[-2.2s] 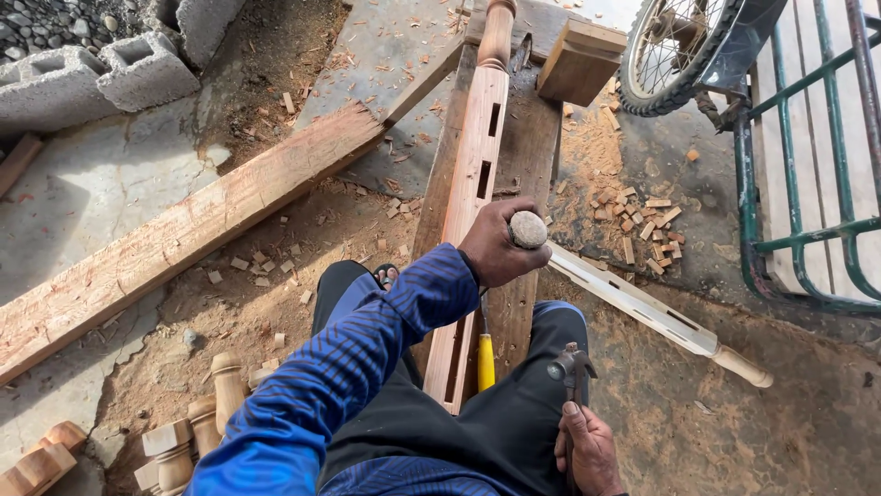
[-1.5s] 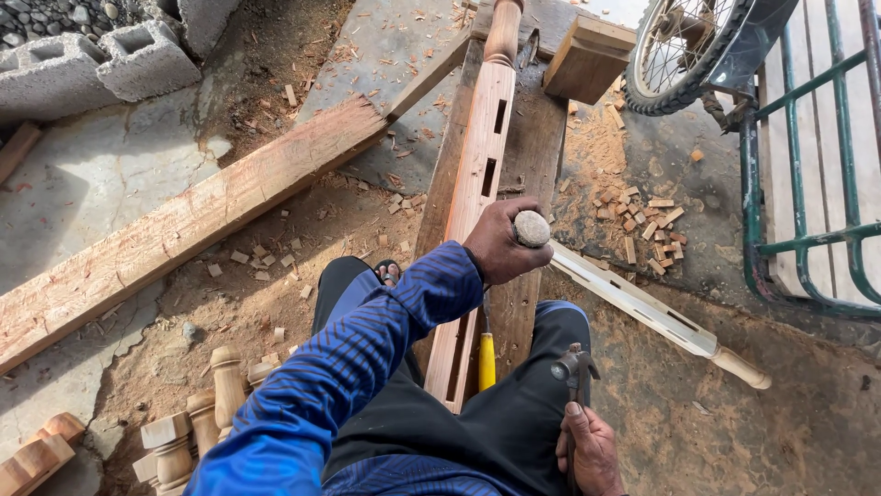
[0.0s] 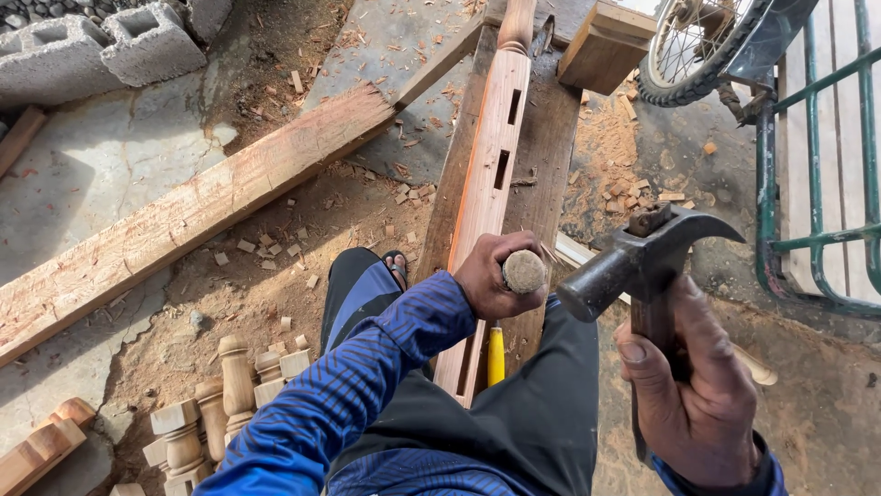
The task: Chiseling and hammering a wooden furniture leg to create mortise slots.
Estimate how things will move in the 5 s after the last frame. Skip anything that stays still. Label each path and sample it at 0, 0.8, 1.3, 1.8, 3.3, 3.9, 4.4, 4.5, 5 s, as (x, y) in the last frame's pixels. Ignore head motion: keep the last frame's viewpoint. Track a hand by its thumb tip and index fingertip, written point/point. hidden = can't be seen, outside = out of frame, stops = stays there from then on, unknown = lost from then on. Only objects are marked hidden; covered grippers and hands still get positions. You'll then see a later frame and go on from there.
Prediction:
steel claw hammer: (652, 296) (691, 312) (659, 295) (521, 278) (608, 373) (613, 402) stops
wooden-handled chisel: (519, 273) (513, 274) (510, 271) (495, 262) (519, 195) (539, 256) (529, 239) stops
left hand: (544, 294)/(541, 269) (535, 301)/(532, 272) (534, 294)/(528, 267) (524, 298)/(520, 268) (545, 214)/(534, 206) (578, 279)/(561, 257) (562, 256)/(543, 240) stops
right hand: (631, 346)/(684, 277) (633, 353)/(669, 292) (621, 337)/(652, 278) (549, 329)/(553, 275) (598, 410)/(619, 370) (602, 440)/(626, 404) stops

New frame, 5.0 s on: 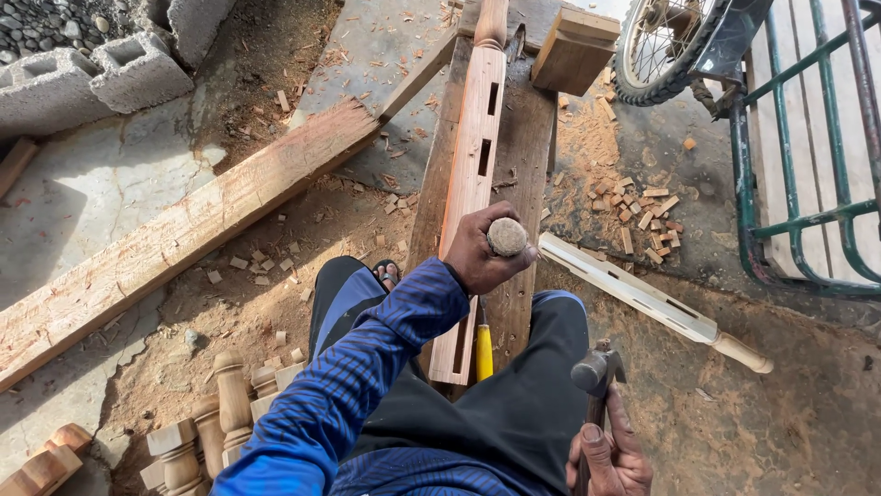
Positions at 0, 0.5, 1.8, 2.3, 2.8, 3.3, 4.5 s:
steel claw hammer: (597, 391) (587, 355) (543, 290) (562, 294) (571, 334) (586, 362) (525, 310)
wooden-handled chisel: (504, 240) (503, 272) (485, 276) (487, 280) (485, 301) (495, 258) (486, 288)
left hand: (535, 253)/(518, 240) (528, 286)/(518, 265) (509, 302)/(510, 272) (505, 303)/(502, 274) (508, 314)/(498, 294) (524, 272)/(508, 259) (510, 320)/(513, 285)
right hand: (588, 425)/(609, 389) (580, 390)/(602, 340) (547, 346)/(554, 293) (558, 342)/(577, 290) (561, 378)/(573, 334) (573, 404)/(592, 362) (533, 362)/(542, 311)

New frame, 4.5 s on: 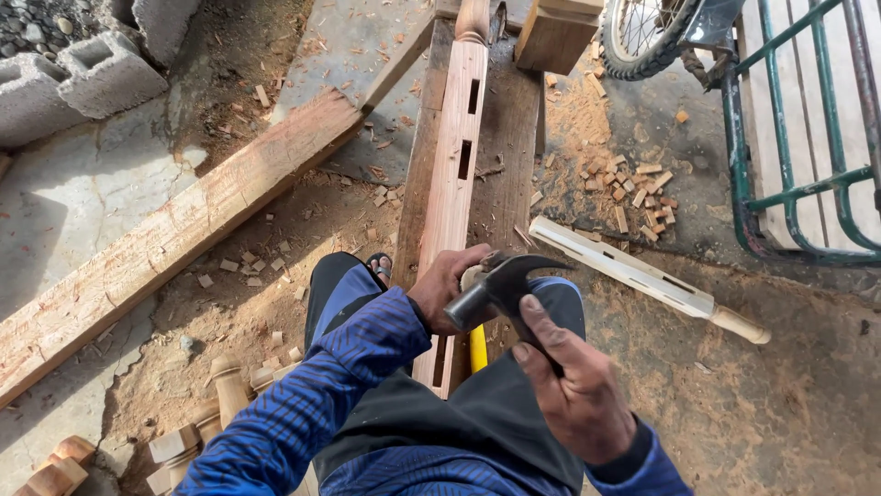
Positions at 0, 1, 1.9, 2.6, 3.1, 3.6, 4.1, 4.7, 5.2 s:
steel claw hammer: (512, 300) (480, 299) (514, 326) (546, 337) (518, 313) (514, 312) (478, 312) (499, 303) (579, 333)
wooden-handled chisel: (472, 280) (456, 285) (457, 289) (486, 289) (482, 291) (464, 297) (448, 297) (459, 275) (502, 242)
left hand: (498, 311)/(500, 275) (482, 306)/(482, 279) (477, 318)/(476, 304) (513, 305)/(495, 291) (504, 328)/(508, 296) (484, 329)/(498, 292) (479, 313)/(491, 288) (478, 291)/(482, 275) (531, 264)/(520, 248)
right hand: (522, 353)/(528, 301) (510, 352)/(508, 302) (513, 380)/(524, 331) (541, 388)/(554, 339) (529, 364)/(538, 313) (518, 366)/(523, 313) (499, 363)/(495, 312) (505, 359)/(507, 312) (573, 378)/(594, 329)

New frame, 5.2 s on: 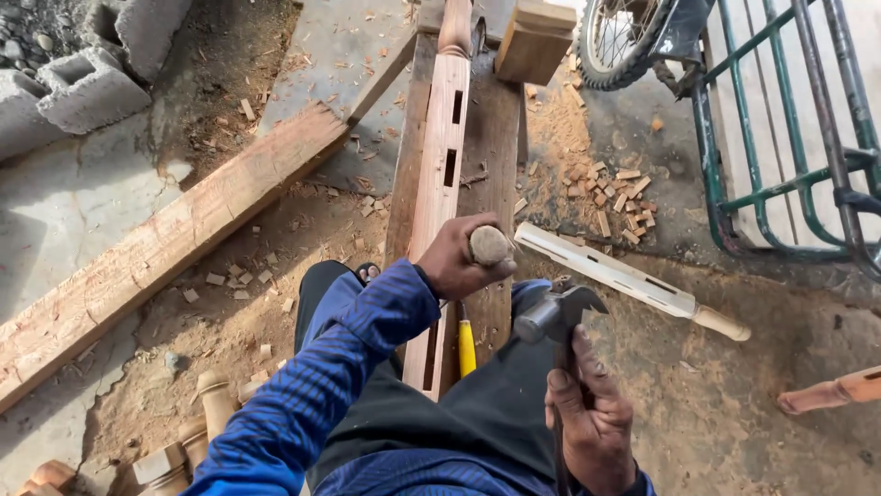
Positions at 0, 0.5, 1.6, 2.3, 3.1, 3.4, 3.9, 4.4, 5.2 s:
steel claw hammer: (562, 335) (547, 328) (474, 285) (516, 304) (525, 283) (494, 278) (462, 296) (494, 310) (519, 317)
wooden-handled chisel: (485, 247) (480, 251) (444, 275) (462, 271) (465, 273) (448, 270) (441, 279) (447, 279) (473, 301)
left hand: (514, 268)/(502, 252) (502, 268)/(495, 252) (466, 291)/(478, 252) (483, 288)/(475, 269) (481, 302)/(487, 267) (470, 300)/(483, 265) (460, 295)/(466, 275) (469, 310)/(468, 288) (488, 329)/(488, 302)
right hand: (556, 379)/(576, 330) (543, 369)/(559, 320) (495, 329)/(493, 280) (516, 350)/(527, 303) (517, 336)/(529, 284) (496, 335)/(501, 282) (480, 343)/(477, 295) (498, 360)/(507, 315) (519, 365)/(530, 313)

